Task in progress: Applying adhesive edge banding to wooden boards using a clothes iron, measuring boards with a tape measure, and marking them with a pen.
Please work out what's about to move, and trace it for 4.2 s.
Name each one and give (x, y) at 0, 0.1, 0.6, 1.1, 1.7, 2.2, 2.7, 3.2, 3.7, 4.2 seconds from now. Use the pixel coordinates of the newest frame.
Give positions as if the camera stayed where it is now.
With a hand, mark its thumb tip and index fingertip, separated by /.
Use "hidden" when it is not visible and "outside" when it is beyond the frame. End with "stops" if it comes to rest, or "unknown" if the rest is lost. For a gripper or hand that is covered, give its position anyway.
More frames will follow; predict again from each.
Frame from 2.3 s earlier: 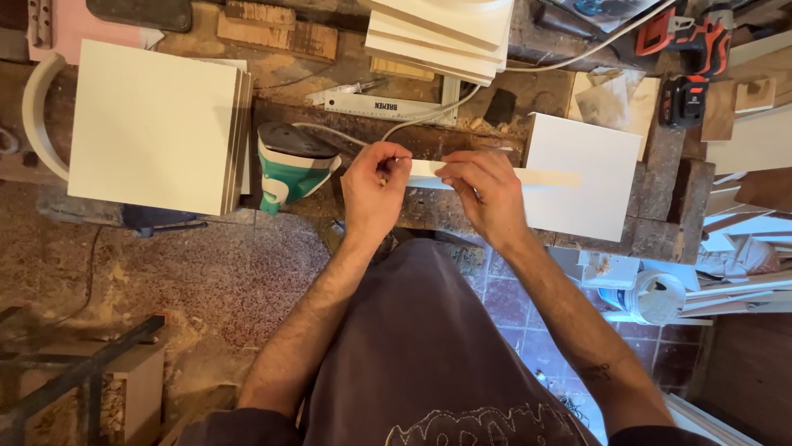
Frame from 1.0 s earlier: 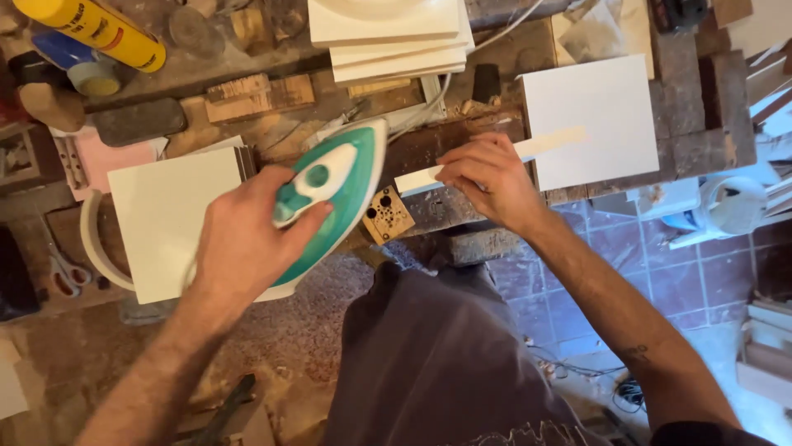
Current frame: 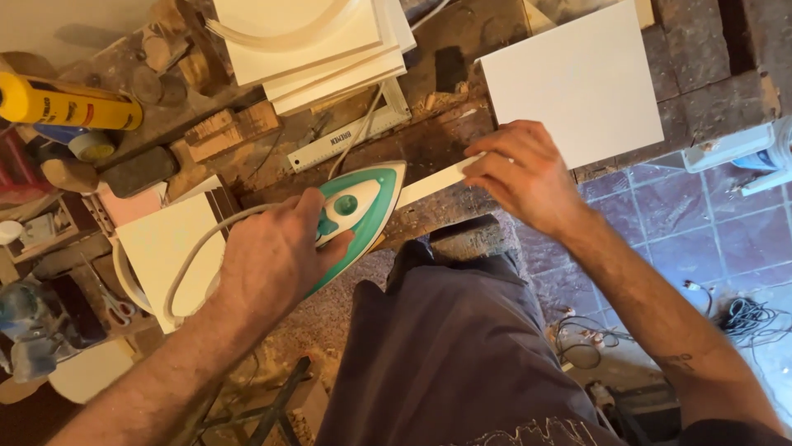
green and white clothes iron: (332, 225) (345, 217) (427, 175) (467, 167) (465, 168) (464, 167) (460, 170) (433, 185) (318, 235) (389, 207)
white square board with edge banding: (452, 177) (463, 171) (502, 151) hidden hidden hidden hidden (500, 154) (439, 177) (471, 163)
left hand: (347, 239)/(312, 225) (362, 231)/(330, 218) (441, 197)/(413, 175) (493, 181)/(456, 141) (496, 180)/(458, 140) (494, 178)/(456, 145) (494, 179)/(457, 140) (466, 199)/(427, 163) (338, 247)/(312, 212) (413, 214)/(387, 191)
right hand: (465, 177)/(472, 175) (479, 169)/(488, 170) (518, 151)/(537, 122) (506, 157)/(502, 134) (504, 159)/(501, 136) (502, 159)/(502, 133) (499, 160)/(498, 135) (493, 161)/(498, 151) stops

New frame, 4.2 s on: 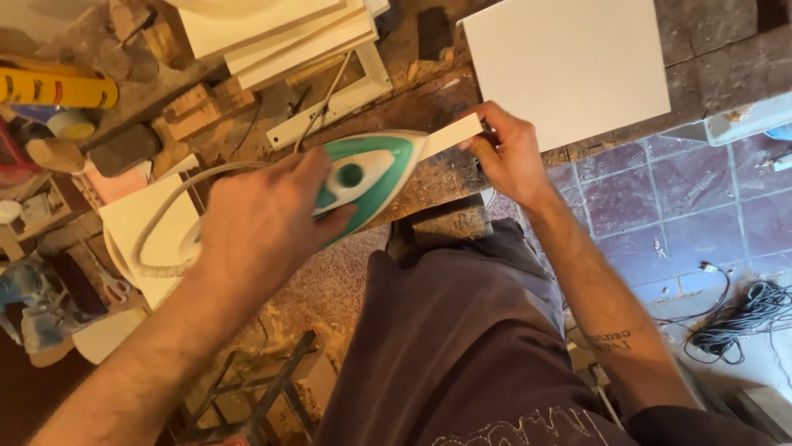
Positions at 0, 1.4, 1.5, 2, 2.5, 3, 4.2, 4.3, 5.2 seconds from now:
green and white clothes iron: (328, 196) (265, 219) (264, 220) (273, 209) (389, 149) (370, 163) (203, 206) (205, 214) (215, 221)
white square board with edge banding: (433, 144) (397, 153) (398, 157) (404, 156) hidden hidden (377, 167) stops
left hand: (352, 204)/(323, 179) (280, 236)/(236, 216) (275, 224)/(247, 198) (288, 221)/(260, 188) (432, 168)/(403, 117) (402, 178)/(381, 139) (169, 242)/(162, 222) (175, 247)/(167, 228) (309, 249)/(277, 215)
right hand: (461, 136)/(459, 127) (449, 132)/(454, 122) (452, 133)/(451, 126) (457, 137)/(458, 124) (458, 137)/(451, 119) (448, 145)/(444, 110) (400, 153)/(411, 136) (398, 151)/(409, 135) (414, 152)/(422, 137)

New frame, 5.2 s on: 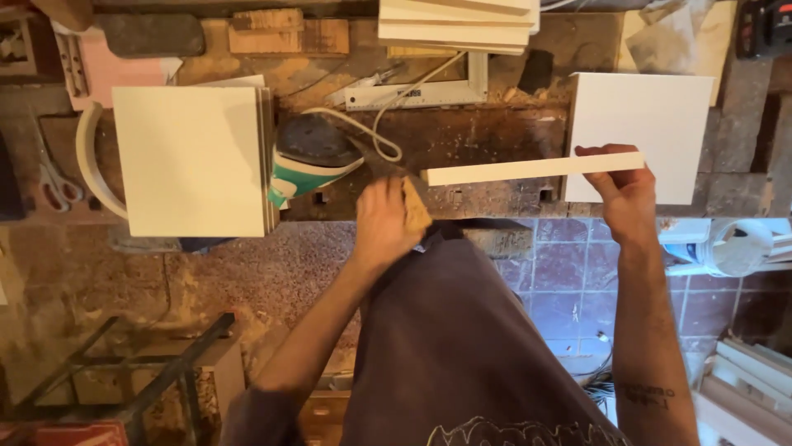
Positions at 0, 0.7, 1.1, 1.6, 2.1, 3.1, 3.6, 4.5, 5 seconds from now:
white square board with edge banding: (535, 170) (530, 173) (479, 176) (513, 169) (475, 173) (516, 165) (474, 176) (522, 173) (519, 185)
small wooden block with drilled holes: (408, 207) (490, 180) (605, 165) (389, 189) (577, 177) (417, 189) (585, 173) (392, 231) (386, 197)
left hand: (419, 221)/(400, 178) (532, 219)/(561, 125) (648, 202)/(707, 107) (425, 235)/(439, 132) (612, 208)/(679, 120) (454, 227)/(464, 137) (623, 211)/(678, 123) (408, 268)/(387, 202) (431, 219)/(411, 160)
right hand: (586, 166)/(598, 156) (603, 166)/(607, 151) (617, 175)/(621, 155) (607, 169)/(609, 150) (594, 170)/(605, 152) (602, 165)/(605, 148) (588, 175)/(600, 155) (599, 164)/(603, 150) (591, 178)/(599, 160)

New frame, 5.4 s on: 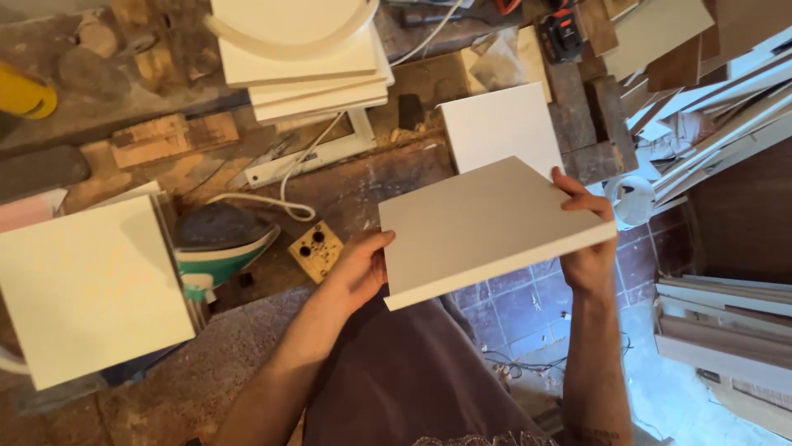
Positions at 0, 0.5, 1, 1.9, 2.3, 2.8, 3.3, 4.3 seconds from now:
white square board with edge banding: (485, 229) (524, 185) (508, 164) (507, 151) stops
stack of white square boards: (93, 291) (93, 291) (93, 291) (93, 291) (93, 291) (101, 278) (104, 280) (114, 272)
left hand: (396, 226)/(389, 238) (488, 178)/(460, 167) (473, 173)/(451, 161) (393, 253)/(377, 236) (296, 333)/(278, 317) (39, 386)/outside (39, 395)/(4, 394) (31, 392)/(6, 372)
right hand: (561, 219)/(568, 211) (635, 169)/(609, 156) (595, 157)/(587, 145) (521, 200)/(516, 181) (366, 289)/(355, 277) (142, 368)/(162, 327) (164, 371)/(160, 324) (140, 344)/(157, 314)

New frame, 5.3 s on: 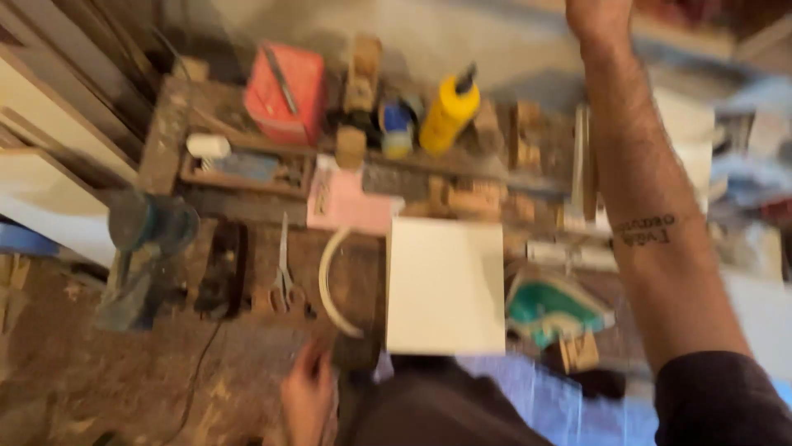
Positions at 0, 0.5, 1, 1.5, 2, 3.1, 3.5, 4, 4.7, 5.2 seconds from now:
yellow and black tape measure: hidden outside (482, 138) (432, 377) (463, 375) (463, 375) (463, 375) (462, 376) (458, 376) (456, 377)
left hand: (326, 359)/(319, 343) (336, 399)/(328, 385) (336, 283)/(345, 263) (434, 355)/(429, 353) (465, 226)/(466, 216) (469, 225)/(466, 223) stops
right hand: (560, 13)/outside outside (552, 172)/(528, 148) (416, 374)/(422, 341) (463, 358)/(452, 356) stops

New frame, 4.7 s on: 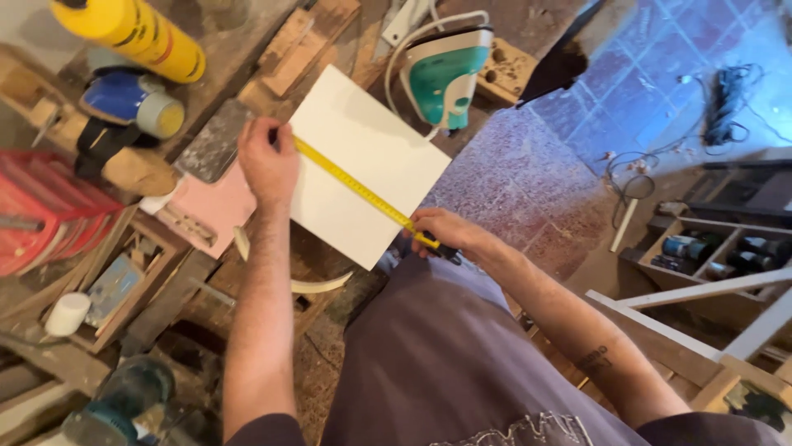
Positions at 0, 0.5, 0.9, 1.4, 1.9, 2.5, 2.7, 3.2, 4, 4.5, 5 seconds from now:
yellow and black tape measure: (426, 240) (426, 243) (427, 241) (427, 242) (427, 243) (427, 242) (427, 242) (426, 243) (426, 244) (420, 248) (331, 307)
left hand: (287, 128)/(281, 128) (286, 128)/(279, 130) (287, 129)/(280, 131) (288, 128)/(281, 130) (287, 130)/(282, 130) (288, 129)/(282, 132) (287, 130)/(280, 131) (288, 129)/(280, 132) (287, 129)/(280, 132) (275, 142)/(270, 143) (330, 339)/(296, 318)
right hand: (414, 225)/(407, 230) (414, 226)/(406, 233) (412, 225)/(405, 232) (413, 225)/(406, 233) (413, 226)/(406, 234) (413, 226)/(407, 233) (413, 226)/(408, 231) (412, 226)/(406, 233) (412, 226)/(407, 234) (404, 230)/(400, 240) (298, 301)/(307, 287)

